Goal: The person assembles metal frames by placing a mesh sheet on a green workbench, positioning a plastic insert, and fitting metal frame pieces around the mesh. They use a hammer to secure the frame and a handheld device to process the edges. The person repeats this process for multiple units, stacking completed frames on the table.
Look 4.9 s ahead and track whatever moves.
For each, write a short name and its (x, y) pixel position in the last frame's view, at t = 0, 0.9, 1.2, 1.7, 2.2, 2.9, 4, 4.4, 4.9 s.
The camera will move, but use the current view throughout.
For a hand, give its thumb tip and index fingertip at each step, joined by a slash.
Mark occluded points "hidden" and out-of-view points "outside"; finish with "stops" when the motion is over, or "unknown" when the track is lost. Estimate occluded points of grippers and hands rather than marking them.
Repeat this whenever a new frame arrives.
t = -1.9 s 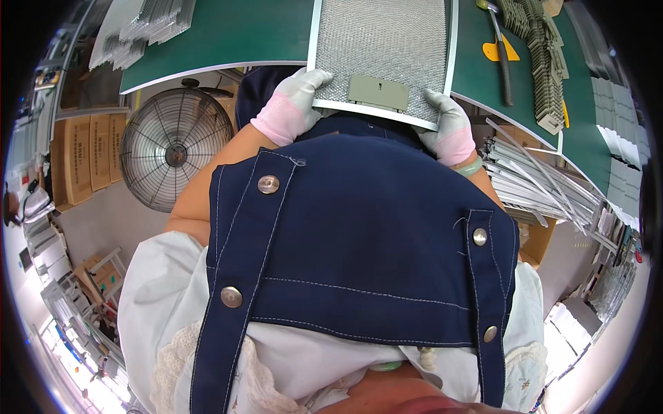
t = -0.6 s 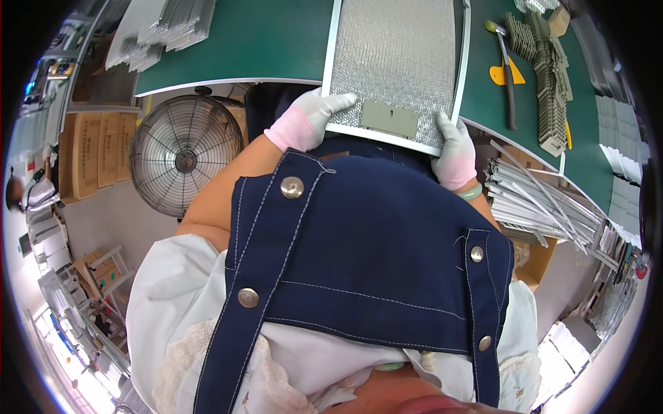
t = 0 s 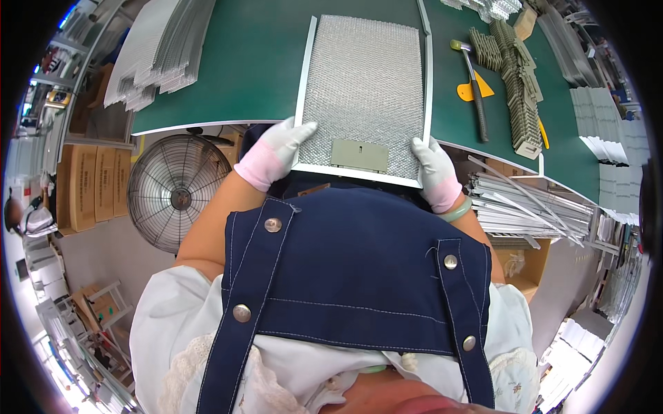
metal mesh filter panel with frame: (365, 95) (373, 98) (366, 100) (364, 51) (401, 31) (380, 144) (362, 148) stops
left hand: (313, 119)/(321, 121) (331, 95)/(335, 94) (319, 80)/(322, 82) outside outside (420, 82)/(430, 51) (389, 68)/(356, 54) (354, 72)/(338, 64) (330, 65)/(316, 55)
right hand: (415, 139)/(406, 133) (427, 137)/(417, 135) (422, 139)/(413, 129) (440, 140)/(435, 106) (478, 123)/(471, 93) (480, 114)/(472, 101) (424, 75)/(448, 75) (410, 73)/(423, 73) (377, 67)/(404, 66)

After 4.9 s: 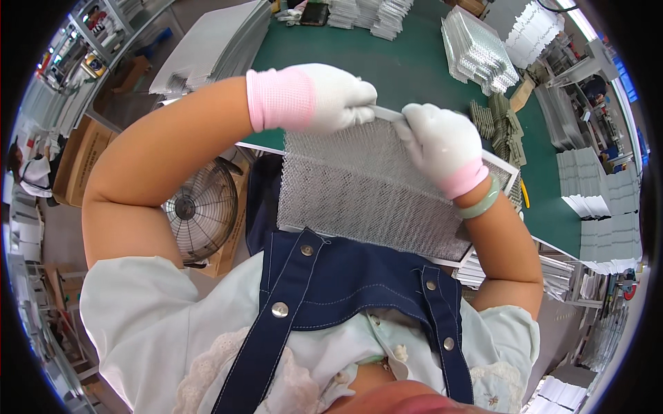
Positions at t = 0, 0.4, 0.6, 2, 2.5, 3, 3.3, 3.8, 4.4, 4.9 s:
metal mesh filter panel with frame: (373, 186) (372, 187) (371, 187) (359, 186) (359, 187) (361, 184) (370, 188) (379, 192) (380, 187) (380, 183)
left hand: (363, 120)/(353, 110) (369, 119)/(354, 109) (367, 117)/(355, 106) (341, 113)/(340, 113) (319, 123)/(329, 113) (315, 110)/(317, 104) (327, 115)/(327, 111) (354, 135)/(348, 137) (354, 132)/(346, 134) (349, 130)/(341, 132)
right hand: (396, 128)/(414, 130) (391, 125)/(412, 126) (389, 121)/(405, 123) (380, 129)/(394, 138) (376, 130)/(389, 135) (381, 127)/(391, 137) (372, 128)/(379, 130) (464, 158)/(474, 165) (469, 122)/(494, 126) (478, 123)/(492, 121)

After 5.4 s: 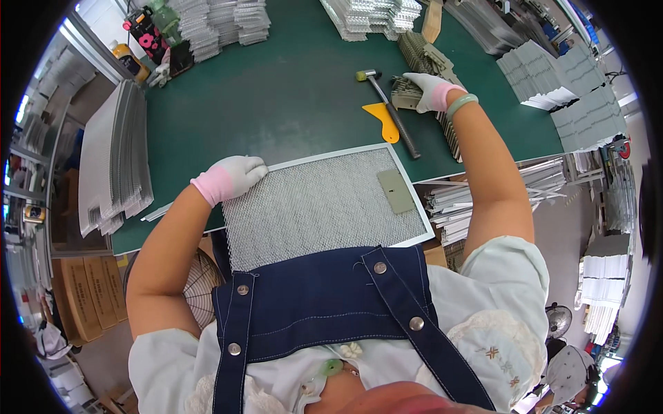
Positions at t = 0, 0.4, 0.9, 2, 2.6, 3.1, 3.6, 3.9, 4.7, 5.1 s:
metal mesh filter panel with frame: (323, 205) (323, 206) (319, 209) (310, 205) (308, 215) (297, 227) (318, 163) (283, 48) (335, 247) (314, 81)
yellow plastic scraper: (383, 119) (383, 119) (358, 127) (247, 229) (321, 119) (340, 125) stops
small stack of gray-green plastic inserts: (406, 93) (397, 82) (399, 94) stops
left hand: (263, 169)/(260, 171) (262, 170)/(258, 172) (260, 171)/(257, 173) (267, 173)/(269, 173) (259, 158)/(258, 158) (244, 165)/(248, 169) (229, 281)/(228, 257) (185, 112)/(192, 94) (270, 236)/(274, 211) (256, 177)/(250, 166)
right hand: (422, 109)/(409, 76) (405, 79)/(404, 74) (380, 134)/(386, 124) (277, 218)/(277, 212) (295, 148)/(316, 148) (297, 155)/(320, 154) (370, 103)/(383, 115) (363, 82)/(360, 79) (342, 174)/(328, 157) (336, 156)/(333, 141)

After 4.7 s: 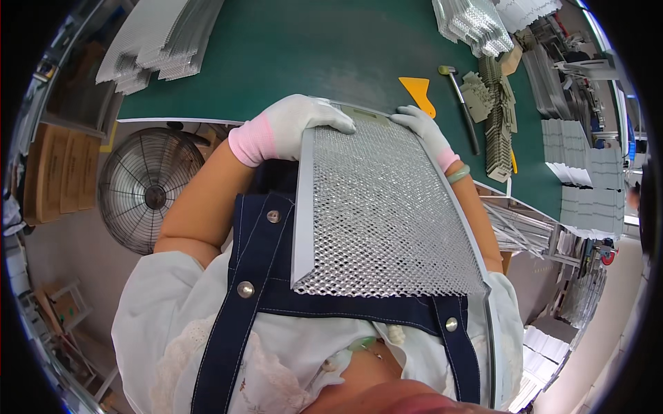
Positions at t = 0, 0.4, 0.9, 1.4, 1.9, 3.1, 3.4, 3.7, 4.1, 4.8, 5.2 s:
metal mesh filter panel with frame: (378, 191) (421, 49) (412, 46) (413, 32) (423, 27) (405, 98) (404, 102) (406, 98) (410, 101) (411, 104) (411, 107)
left hand: (335, 151)/(350, 129) (331, 95)/(325, 84) (331, 102)/(328, 88) outside outside (405, 25)/(408, 23) (402, 26)/(399, 22) (412, 21)/outside (421, 27)/(415, 1) (414, 34)/(408, 8) (418, 38)/(412, 10)
right hand: (402, 134)/(398, 114) (398, 117)/(400, 104) (395, 123)/(396, 105) (505, 23)/(498, 13) (514, 11)/(545, 2) (472, 63)/(469, 45) (464, 70)/(462, 56) (470, 76)/(469, 64) (476, 82)/(476, 70) (473, 85)/(474, 73) (447, 48)/(452, 31)

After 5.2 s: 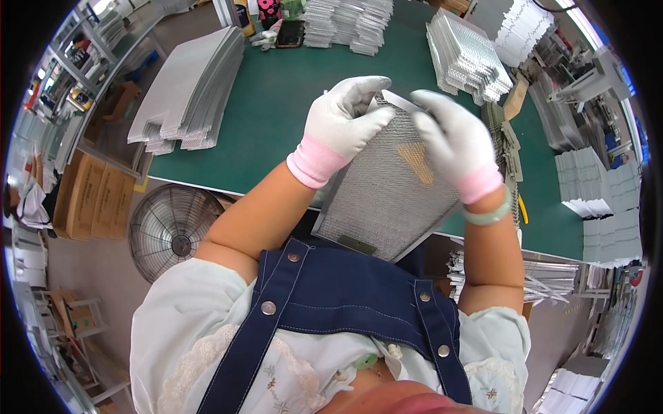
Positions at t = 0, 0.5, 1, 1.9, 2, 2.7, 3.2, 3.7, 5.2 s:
metal mesh filter panel with frame: (388, 186) (382, 189) (374, 193) (442, 145) (460, 128) (381, 109) (381, 118) (379, 113) (392, 114)
hammer with yellow tip: hidden hidden hidden hidden hidden (455, 157) (546, 155) (507, 164) (469, 195)
orange power driver with gray feeder attachment: (596, 79) (596, 79) (596, 79) (596, 79) (596, 79) (596, 79) (596, 79) (596, 79) (550, 97)
left hand: (390, 114)/(384, 84) (383, 125)/(379, 92) (370, 135)/(364, 104) (445, 93)/(475, 49) (463, 121)/(501, 81) (433, 187)/(430, 145) (435, 185)/(432, 146) (435, 186)/(438, 144) (463, 180)/(466, 151)
right hand: (421, 119)/(427, 98) (403, 122)/(407, 102) (389, 132)/(392, 106) (523, 117)/(524, 97) (504, 154)/(509, 136) (452, 167)/(462, 161) (529, 191)/(531, 160) (514, 188)/(503, 159) unknown

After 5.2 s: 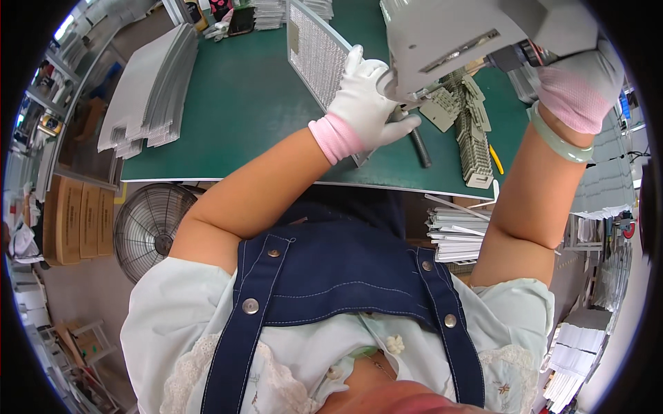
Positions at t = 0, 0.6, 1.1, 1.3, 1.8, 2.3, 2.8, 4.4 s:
metal mesh filter panel with frame: (331, 75) (327, 71) (329, 74) (328, 74) (333, 73) (297, 145) (311, 131) (420, 188)
orange power driver with gray feeder attachment: (492, 31) (495, 37) (447, 28) (449, 31) (454, 30) (478, 41) (491, 68) hidden
left hand: (414, 127)/(413, 98) (412, 127)/(401, 105) (415, 120)/(410, 95) (415, 120)/(403, 103) (419, 128)/(410, 104) (360, 168)/(362, 154) (282, 52)/(267, 46) (395, 173)/(402, 157)

